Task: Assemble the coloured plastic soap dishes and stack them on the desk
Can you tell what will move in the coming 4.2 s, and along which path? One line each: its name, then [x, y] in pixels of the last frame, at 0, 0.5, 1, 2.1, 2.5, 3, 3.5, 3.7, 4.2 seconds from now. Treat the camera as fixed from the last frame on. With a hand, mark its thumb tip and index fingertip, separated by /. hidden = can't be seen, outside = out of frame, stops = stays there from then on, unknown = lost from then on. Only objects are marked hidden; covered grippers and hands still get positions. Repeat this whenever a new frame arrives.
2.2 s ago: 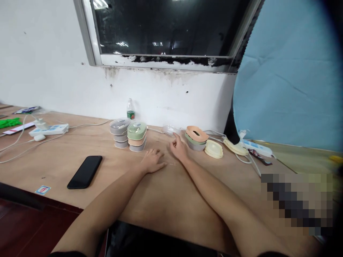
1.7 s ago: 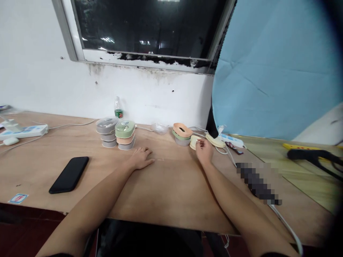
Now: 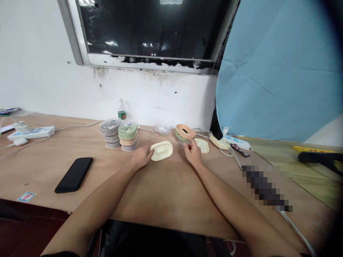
peach soap dish body: [185, 131] [187, 131] [182, 133] [158, 160] [159, 162] [159, 161] [159, 162] [159, 162] [161, 164]
cream soap dish tray: [161, 151] [161, 161] [161, 161] [158, 168] hidden hidden hidden hidden hidden
clear plastic lid: [162, 129] [162, 129] [162, 129] [162, 129] [161, 130] [164, 129] [165, 133] [169, 146] [162, 156]
left hand: [154, 150]/[153, 149] [154, 156]/[154, 152] [155, 153]/[151, 140] [150, 151]/[147, 155] [151, 152]/[149, 156] [151, 152]/[149, 156] [152, 152]/[151, 154] [151, 147]/[151, 145] [156, 154]/[156, 149]
right hand: [185, 144]/[185, 140] [188, 143]/[188, 141] [185, 143]/[190, 140] [165, 153]/[170, 157] [165, 137]/[167, 129] [165, 137]/[167, 134] [170, 138]/[173, 137] [179, 144]/[178, 146] [167, 152]/[165, 152]

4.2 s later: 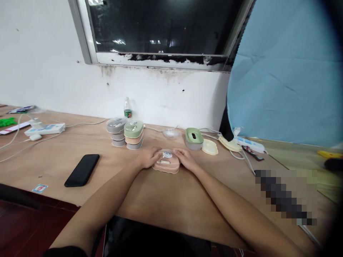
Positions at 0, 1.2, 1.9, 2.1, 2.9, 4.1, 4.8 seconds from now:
peach soap dish body: [167, 164] [162, 157] [159, 148] [157, 146] [150, 142] [141, 140] [139, 142]
clear plastic lid: [167, 156] [162, 152] [158, 145] [156, 143] [149, 139] [140, 137] [139, 138]
left hand: [161, 153]/[162, 149] [157, 149]/[157, 146] [160, 155]/[160, 146] [157, 153]/[158, 144] [154, 146]/[155, 143] [142, 145]/[144, 140] [161, 159]/[162, 149]
right hand: [173, 152]/[170, 152] [170, 160]/[170, 146] [171, 157]/[171, 151] [171, 158]/[170, 153] [171, 157]/[170, 154] [183, 149]/[181, 148] [207, 146]/[207, 146]

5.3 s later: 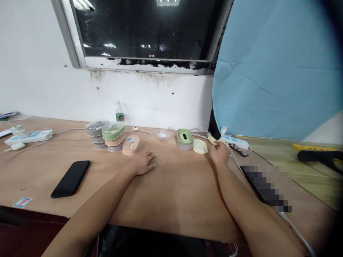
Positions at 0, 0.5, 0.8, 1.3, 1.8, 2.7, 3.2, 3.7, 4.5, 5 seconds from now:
green soap dish body: [185, 136] [185, 136] [185, 136] [185, 136] [185, 136] [185, 135] [186, 135] [177, 134] [160, 162] hidden
cream soap dish tray: [200, 146] [199, 142] [198, 143] [181, 133] [160, 151] [162, 163] [161, 162] [161, 162] [160, 171] hidden
left hand: [155, 165]/[155, 156] [156, 165]/[155, 156] [156, 165]/[155, 156] [155, 162]/[152, 147] [150, 149]/[149, 147] [153, 158]/[146, 163] [153, 159]/[146, 162] [152, 154]/[148, 153] [152, 155]/[150, 156] unknown
right hand: [212, 144]/[213, 141] [195, 147]/[195, 145] [194, 149]/[196, 150] [186, 147]/[186, 146] [173, 155]/[171, 152] [183, 144]/[185, 137] [185, 144]/[186, 141] [179, 147]/[184, 142] [169, 158]/[175, 164] [165, 139]/[166, 133]

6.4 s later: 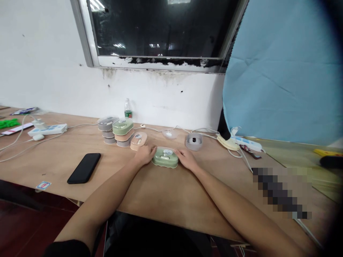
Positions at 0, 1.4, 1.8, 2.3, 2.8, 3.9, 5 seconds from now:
green soap dish body: [166, 158] [141, 136] [142, 136] [139, 138] stops
grey soap dish body: [194, 141] [194, 141] [194, 141] [194, 141] [194, 141] [193, 140] [168, 157]
cream soap dish tray: [228, 142] [228, 142] [228, 142] [223, 141] [214, 134] [168, 159] [170, 166]
clear plastic lid: [166, 153] [140, 132] stops
left hand: [157, 147]/[157, 149] [146, 141]/[138, 131] [144, 140]/[137, 131] [165, 160]/[164, 153] [163, 160]/[163, 152] [161, 155]/[159, 149] [159, 154]/[157, 157]
right hand: [174, 150]/[179, 159] [174, 151]/[176, 156] [212, 141]/[210, 141] [221, 150]/[225, 142] [213, 142]/[213, 141] [192, 146]/[192, 142] [175, 154]/[183, 158]

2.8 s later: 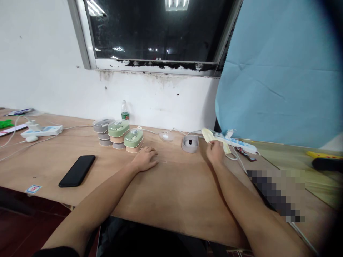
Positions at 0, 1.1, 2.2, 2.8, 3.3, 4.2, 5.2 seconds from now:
grey soap dish body: [190, 143] [189, 142] [164, 159] [163, 159] [162, 159] [162, 159] [137, 131]
cream soap dish tray: [210, 136] [163, 161] [166, 169] [163, 167] [163, 168] hidden hidden
clear plastic lid: [166, 136] [166, 136] [166, 136] [165, 136] [169, 137] [162, 154] [137, 126]
left hand: [159, 162]/[159, 154] [157, 157]/[155, 151] [155, 156]/[153, 159] [155, 156]/[154, 154] [157, 150]/[150, 138] [155, 152]/[154, 152] [141, 138]/[132, 126]
right hand: [210, 144]/[210, 143] [189, 148]/[188, 144] [171, 156]/[179, 160] [168, 140]/[166, 134] [176, 144]/[177, 139] [170, 149]/[171, 155] [169, 152]/[169, 154]

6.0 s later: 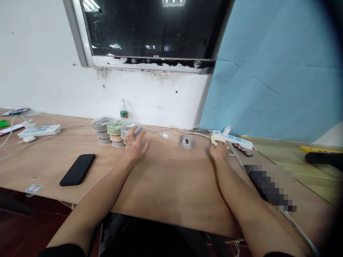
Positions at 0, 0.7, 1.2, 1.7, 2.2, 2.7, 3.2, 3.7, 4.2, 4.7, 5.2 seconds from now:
grey soap dish body: [186, 142] [186, 142] [186, 142] [186, 142] [184, 142] [168, 143] [163, 153] [163, 156] stops
cream soap dish tray: [218, 139] [216, 143] [193, 132] [163, 156] [161, 153] [163, 157] [163, 161] [163, 163] [164, 165] hidden hidden
clear plastic lid: [165, 135] [165, 135] [165, 135] [165, 135] [165, 135] [165, 135] [165, 135] [165, 135] [177, 138] [165, 148] [164, 152]
left hand: [148, 142]/[144, 133] [158, 160]/[158, 154] [159, 160]/[159, 146] [160, 159]/[156, 144] [158, 160]/[153, 156] [158, 151]/[153, 136] [154, 148]/[154, 145] [156, 149]/[156, 150] [158, 149]/[156, 139] [156, 145]/[153, 136] [156, 146]/[154, 151]
right hand: [213, 145]/[215, 141] [207, 149]/[210, 145] [192, 140]/[196, 138] [169, 151]/[169, 148] [181, 148]/[182, 143] [178, 145]/[177, 140] [170, 148]/[168, 149] [168, 143]/[167, 137] [183, 145]/[184, 141] [179, 149]/[177, 142] [173, 149]/[171, 150]

